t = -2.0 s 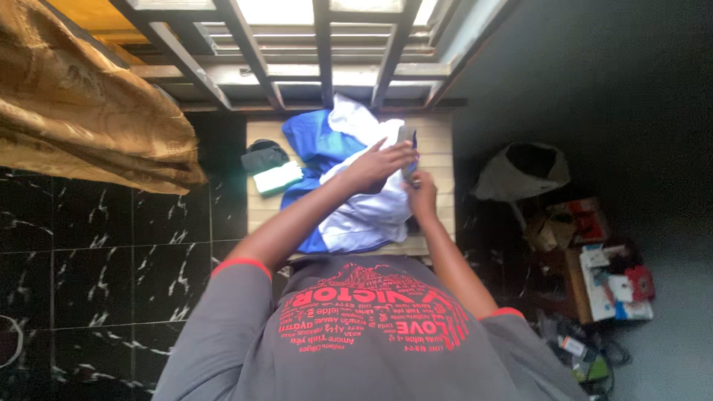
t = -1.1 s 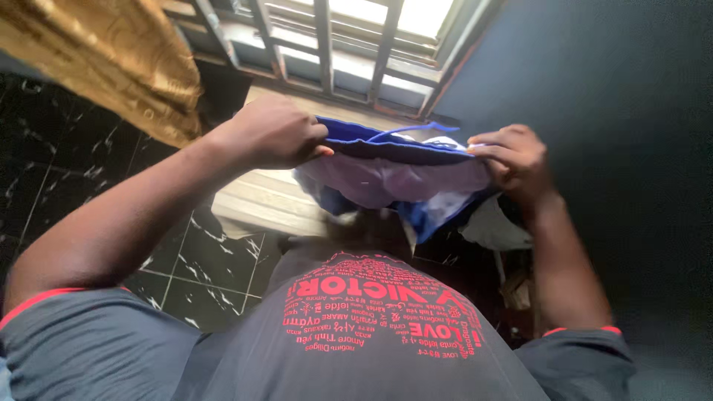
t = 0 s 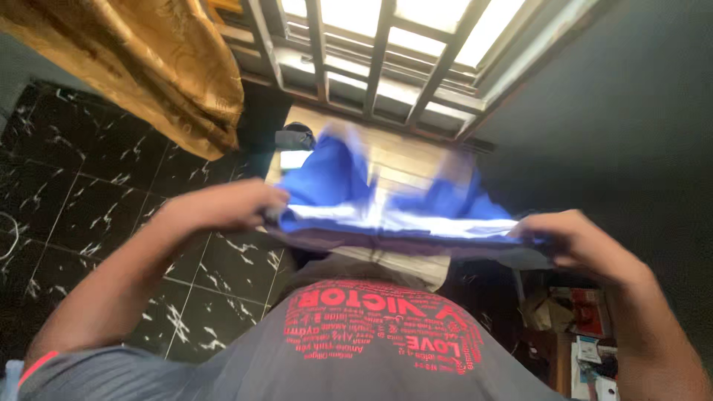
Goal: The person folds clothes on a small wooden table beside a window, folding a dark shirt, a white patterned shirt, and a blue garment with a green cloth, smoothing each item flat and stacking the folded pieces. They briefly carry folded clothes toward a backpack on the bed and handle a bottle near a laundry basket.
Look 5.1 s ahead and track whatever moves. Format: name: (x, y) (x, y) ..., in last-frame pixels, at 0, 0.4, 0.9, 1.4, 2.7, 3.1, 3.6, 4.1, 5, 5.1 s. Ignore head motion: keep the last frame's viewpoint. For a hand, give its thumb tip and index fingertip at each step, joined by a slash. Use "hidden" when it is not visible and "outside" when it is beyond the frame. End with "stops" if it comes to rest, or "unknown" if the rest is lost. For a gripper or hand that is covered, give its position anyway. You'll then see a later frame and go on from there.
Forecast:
blue and white shorts: (390, 206) (372, 202) (374, 243) (373, 213) (389, 176) (402, 189) (414, 129) (379, 199) stops
left hand: (260, 223)/(279, 215) (240, 169)/(270, 153) (278, 173)/(295, 171) (303, 161)/(325, 174) (371, 203)/(380, 171) (377, 141)/(388, 117) (360, 162)/(366, 157) (342, 240)/(349, 227) (360, 237)/(339, 208) (360, 237)/(340, 209)
right hand: (550, 250)/(521, 227) (513, 216)/(498, 202) (502, 218)/(485, 210) (464, 194)/(456, 189) (414, 183)/(430, 165) (459, 162)/(462, 148) (440, 215)/(447, 198) (392, 258)/(387, 245) (344, 118)/(355, 110) (337, 137)/(344, 116)

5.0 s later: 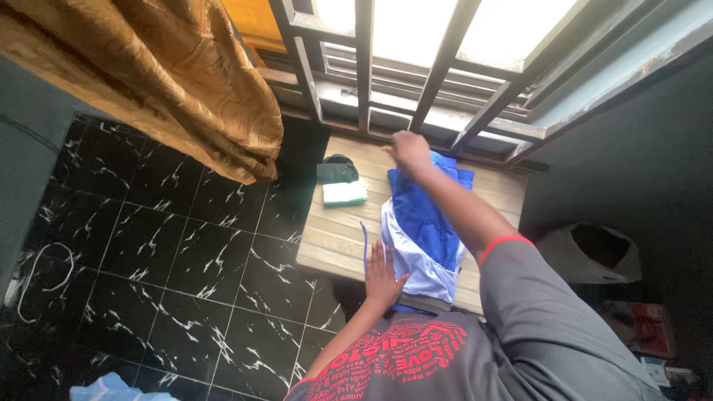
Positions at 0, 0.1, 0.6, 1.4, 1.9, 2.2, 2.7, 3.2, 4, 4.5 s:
blue and white shorts: (426, 232) (427, 231) (423, 233) (430, 229) (427, 223) (427, 220) (425, 228) (437, 223) stops
left hand: (410, 274)/(386, 244) (410, 273)/(386, 244) (390, 220)/(379, 202) (397, 222)/(410, 209) (380, 200)/(382, 194) (393, 167)/(386, 167) (394, 188)/(398, 175) (387, 188)/(395, 187) (402, 168)/(399, 150) (439, 195)/(439, 171)
right hand: (386, 151)/(397, 141) (381, 170)/(387, 148) (467, 182)/(473, 175) (461, 205)/(456, 203) (479, 209)/(484, 197) (478, 187)/(487, 175) (469, 196)/(476, 184) (508, 220)/(512, 213) (498, 184)/(510, 166) (453, 196)/(463, 174)

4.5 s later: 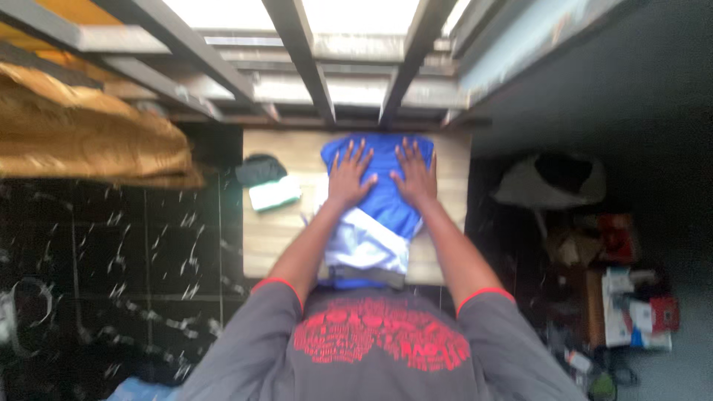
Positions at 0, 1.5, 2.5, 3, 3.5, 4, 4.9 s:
blue and white shorts: (377, 209) (380, 200) (370, 204) (370, 208) (369, 206) (356, 206) (347, 206)
left hand: (375, 177)/(370, 148) (341, 223)/(336, 222) (356, 197)/(339, 171) (344, 180)/(325, 161) (377, 200)/(366, 173) (369, 199)/(361, 176) (354, 196)/(351, 174)
right hand: (391, 172)/(398, 145) (411, 234)/(410, 217) (381, 208)/(397, 177) (390, 186)/(408, 159) (396, 186)/(402, 185) (364, 213)/(375, 183) (350, 210)/(360, 182)

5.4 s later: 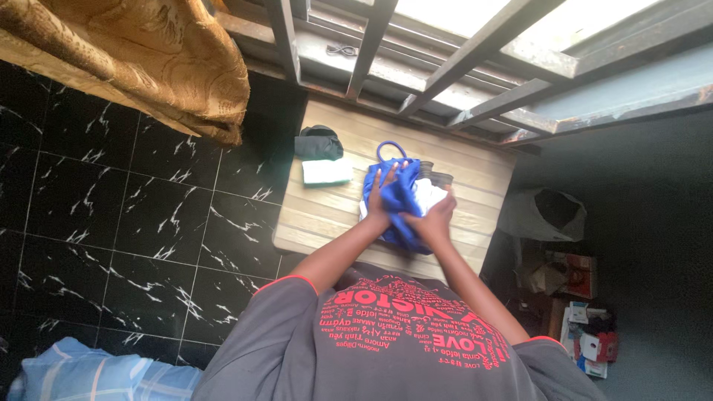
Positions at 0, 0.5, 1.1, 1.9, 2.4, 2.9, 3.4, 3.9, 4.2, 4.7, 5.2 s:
blue and white shorts: (403, 204) (417, 207) (418, 208) (418, 208) (418, 208) (424, 212) (411, 248) (294, 373) outside outside outside
black folded cloth: (319, 144) (319, 144) (319, 144) (322, 146) (409, 204) (411, 203) (394, 238) (284, 356) outside outside outside
green and white folded cloth: (328, 172) (328, 172) (328, 172) (333, 177) (419, 215) (421, 209) (411, 245) (301, 361) outside outside outside
left hand: (408, 199)/(404, 174) (423, 203)/(424, 176) (323, 164)/(307, 145) (320, 148)/(313, 138) (412, 204)/(398, 190) (407, 199)/(372, 190) (387, 244)/(373, 233) (280, 379)/(265, 374) outside outside outside
right hand: (406, 215)/(451, 188) (426, 207)/(444, 183) (484, 204)/(503, 192) (339, 173)/(341, 170) (425, 208)/(424, 202) (444, 207)/(445, 205) (429, 230)/(417, 221) (299, 360)/(287, 342) outside outside outside

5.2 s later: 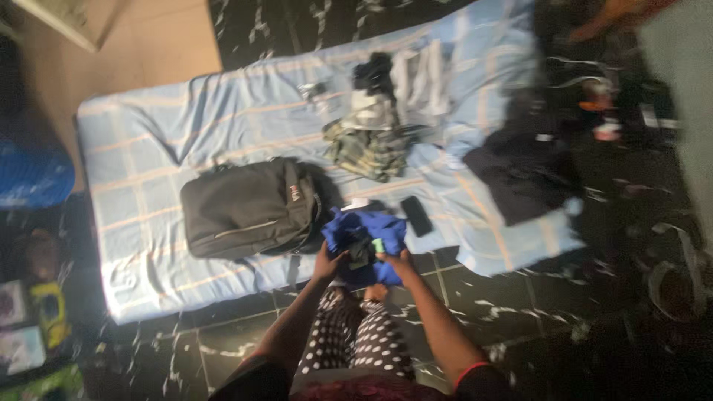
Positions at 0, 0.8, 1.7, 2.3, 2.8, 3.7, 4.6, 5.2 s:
blue and white shorts: (365, 245) (364, 229) (349, 241) (349, 241) hidden hidden hidden hidden
black folded cloth: (359, 245) (358, 225) (352, 235) (352, 235) hidden hidden hidden hidden
green and white folded cloth: (374, 250) (367, 233) (327, 315) hidden hidden hidden hidden hidden
left hand: (352, 245)/(335, 228) (339, 234)/(334, 226) outside/(186, 358) outside outside outside outside outside
right hand: (377, 249)/(389, 238) (380, 230)/(403, 214) (335, 269)/(320, 262) outside outside outside outside outside

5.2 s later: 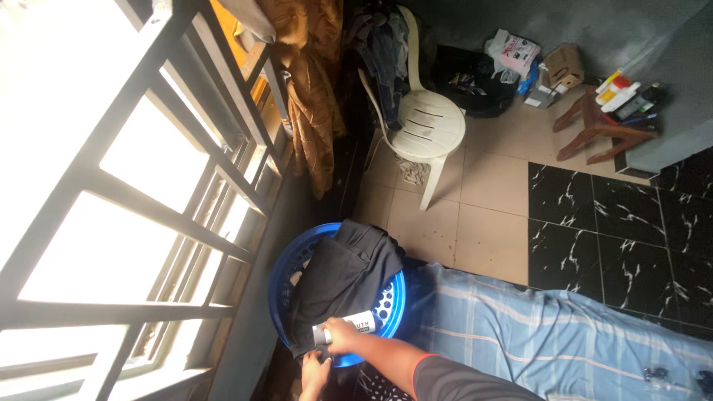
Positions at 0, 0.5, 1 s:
white bottle with gray cap: (344, 327) (346, 326) (378, 305)
right hand: (326, 350)/(319, 327) (343, 322)/(336, 312) (363, 302)/(389, 294)

